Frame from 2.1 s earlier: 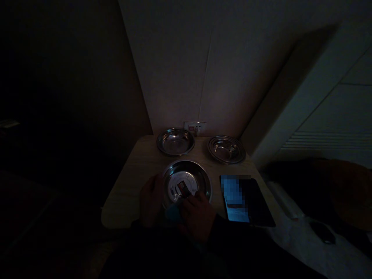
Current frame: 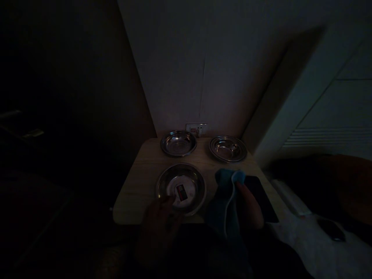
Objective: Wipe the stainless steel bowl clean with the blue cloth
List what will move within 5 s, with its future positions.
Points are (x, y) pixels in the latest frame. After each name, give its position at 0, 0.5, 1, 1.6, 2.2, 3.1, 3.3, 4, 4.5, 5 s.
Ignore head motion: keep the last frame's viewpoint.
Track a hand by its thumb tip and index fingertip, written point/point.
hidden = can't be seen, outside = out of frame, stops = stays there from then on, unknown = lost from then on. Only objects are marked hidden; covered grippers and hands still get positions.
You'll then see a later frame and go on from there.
stainless steel bowl with sticker: (181, 190) (178, 186) (175, 206) (190, 225) (196, 218) (193, 221) (188, 224) (195, 212) (187, 213) (190, 195)
blue cloth: (226, 203) (229, 205) (228, 207) (204, 225) (209, 235) (217, 228) (206, 219) (209, 195) (200, 198) (205, 176)
left hand: (176, 213)/(175, 197) (175, 209)/(180, 201) (153, 204)/(157, 203) (170, 229)/(182, 223) (177, 236)/(184, 229) (175, 223)/(181, 221) (179, 213)/(189, 213) (182, 196)/(194, 205) (177, 198)/(183, 202) (176, 187)/(184, 195)
right hand: (233, 191)/(227, 182) (230, 191)/(226, 187) (241, 187)/(238, 186) (204, 269)/(191, 244) (213, 252)/(201, 228) (209, 244)/(205, 220) (203, 243)/(194, 214) (200, 222)/(193, 193) (195, 217)/(185, 196) (202, 181)/(192, 170)

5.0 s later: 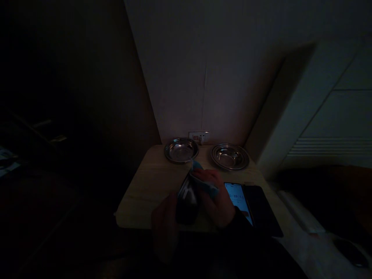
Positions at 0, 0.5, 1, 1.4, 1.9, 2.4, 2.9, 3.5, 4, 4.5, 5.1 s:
stainless steel bowl with sticker: (188, 199) (182, 189) (183, 188) (180, 190) (182, 188) (184, 185) (181, 188) (176, 192) (182, 188) (183, 182) (182, 189)
blue cloth: (202, 181) (196, 183) (194, 176) (189, 177) (190, 172) (205, 174) (195, 181) (186, 186) (192, 173) (207, 174) (192, 185)
left hand: (174, 190)/(182, 199) (168, 185)/(175, 193) (169, 183)/(178, 193) (170, 180)/(176, 186) (170, 183)/(178, 190) (168, 187)/(170, 187) (170, 187)/(171, 188) (169, 184)/(177, 192) (170, 185)/(177, 193) (163, 181)/(170, 191) (172, 182)/(179, 191)
right hand: (199, 186)/(190, 175) (190, 194)/(186, 177) (188, 191)/(181, 176) (184, 188)/(179, 171) (183, 185)/(176, 171) (206, 171)/(202, 164) (193, 192)/(188, 177) (183, 196)/(177, 179) (185, 192)/(179, 174) (206, 169)/(200, 163) (191, 196)/(183, 180)

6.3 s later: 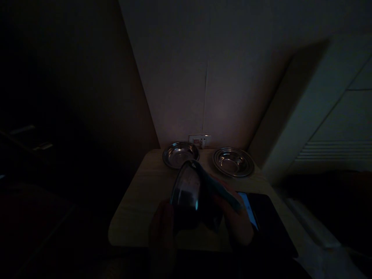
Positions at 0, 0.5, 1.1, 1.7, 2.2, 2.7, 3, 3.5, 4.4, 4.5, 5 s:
blue cloth: (215, 192) (207, 187) (197, 179) (195, 180) (196, 175) (209, 185) (204, 180) (203, 187) (200, 186) (202, 180) (202, 183)
left hand: (166, 203)/(173, 198) (173, 210)/(175, 207) (173, 208)/(180, 209) (172, 204)/(178, 206) stops
right hand: (215, 194)/(210, 176) (212, 188)/(204, 174) (202, 203)/(193, 189) (202, 197)/(191, 188) (203, 197)/(191, 190) (212, 184)/(204, 178) (207, 200)/(199, 192) (205, 198)/(197, 191) (203, 193)/(195, 188) (205, 188)/(197, 183) (205, 196)/(197, 189)

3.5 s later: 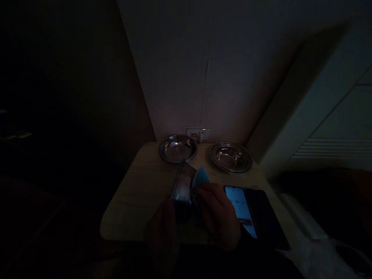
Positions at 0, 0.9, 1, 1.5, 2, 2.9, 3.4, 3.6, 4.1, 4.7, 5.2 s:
stainless steel bowl with sticker: (184, 191) (183, 192) (185, 188) (183, 189) (186, 188) (181, 190) (185, 187) (180, 185) (176, 195) (174, 200) (180, 196)
blue cloth: (200, 181) (197, 181) (199, 174) (199, 177) (199, 175) (196, 177) (203, 179) (193, 180) (188, 170) (187, 179) (189, 173)
left hand: (169, 198)/(176, 200) (169, 195)/(176, 200) (168, 195)/(176, 201) (168, 196)/(175, 202) (170, 196)/(177, 200) (167, 194)/(175, 203) (166, 191)/(175, 202) (166, 189)/(174, 198) (158, 190)/(175, 193) (159, 191)/(177, 198) (165, 197)/(173, 201)
right hand: (203, 192)/(193, 185) (200, 188)/(191, 182) (202, 182)/(194, 178) (202, 191)/(194, 184) (201, 189)/(193, 183) (197, 190)/(188, 184) (206, 181)/(200, 175) (189, 199)/(182, 194) (180, 196)/(173, 183) (178, 205)/(170, 193) (192, 183)/(184, 173)

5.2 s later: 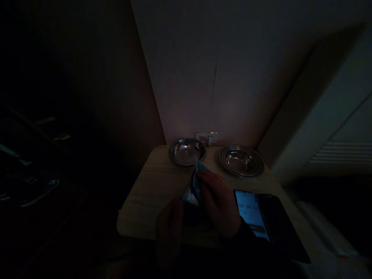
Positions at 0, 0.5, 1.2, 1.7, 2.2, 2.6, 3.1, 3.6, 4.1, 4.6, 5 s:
stainless steel bowl with sticker: (191, 198) (192, 198) (190, 202) (189, 203) (185, 207) (189, 201) (186, 206) (189, 203) (189, 196) (184, 196) (187, 199)
blue cloth: (201, 176) (203, 178) (200, 176) (199, 175) (198, 186) (196, 175) (195, 183) (194, 178) (205, 190) (199, 187) (196, 178)
left hand: (178, 198)/(184, 203) (178, 198)/(180, 196) (177, 198)/(182, 203) (174, 200)/(180, 203) (174, 195)/(179, 203) (168, 195)/(177, 203) (174, 207)/(176, 204) (174, 207)/(177, 207) (171, 205)/(172, 203) (170, 196)/(175, 197) (176, 199)/(183, 207)
right hand: (203, 187)/(195, 176) (205, 192)/(198, 186) (199, 194)/(189, 189) (196, 199)/(186, 192) (192, 202)/(182, 196) (195, 195)/(184, 192) (191, 195)/(181, 191) (195, 188)/(186, 185) (206, 178)/(201, 173) (201, 199)/(192, 194) (196, 191)/(186, 186)

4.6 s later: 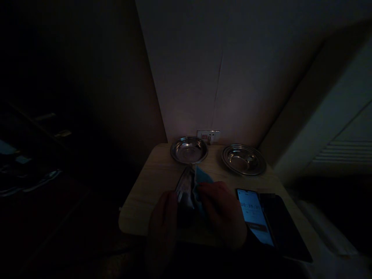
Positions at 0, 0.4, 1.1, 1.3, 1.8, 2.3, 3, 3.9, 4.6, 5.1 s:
stainless steel bowl with sticker: (187, 195) (190, 198) (186, 196) (187, 193) (193, 196) (196, 201) (197, 204) (190, 205) (198, 190) (197, 191)
blue cloth: (202, 185) (199, 176) (195, 181) (195, 166) (202, 169) (205, 174) (203, 182) (197, 185) (221, 206) (218, 205)
left hand: (172, 194)/(177, 195) (178, 197)/(186, 206) (176, 193)/(181, 203) (175, 194)/(182, 199) (180, 200)/(177, 190) (183, 203)/(190, 205) (185, 213)/(189, 209) (182, 204)/(192, 207) (209, 205)/(208, 196) (206, 203)/(205, 197)
right hand: (204, 198)/(195, 192) (199, 190)/(189, 184) (196, 189)/(185, 184) (193, 187)/(183, 184) (200, 190)/(189, 186) (203, 187)/(193, 184) (203, 181)/(197, 181) (197, 187)/(191, 189) (236, 202)/(231, 193) (253, 203)/(246, 192)

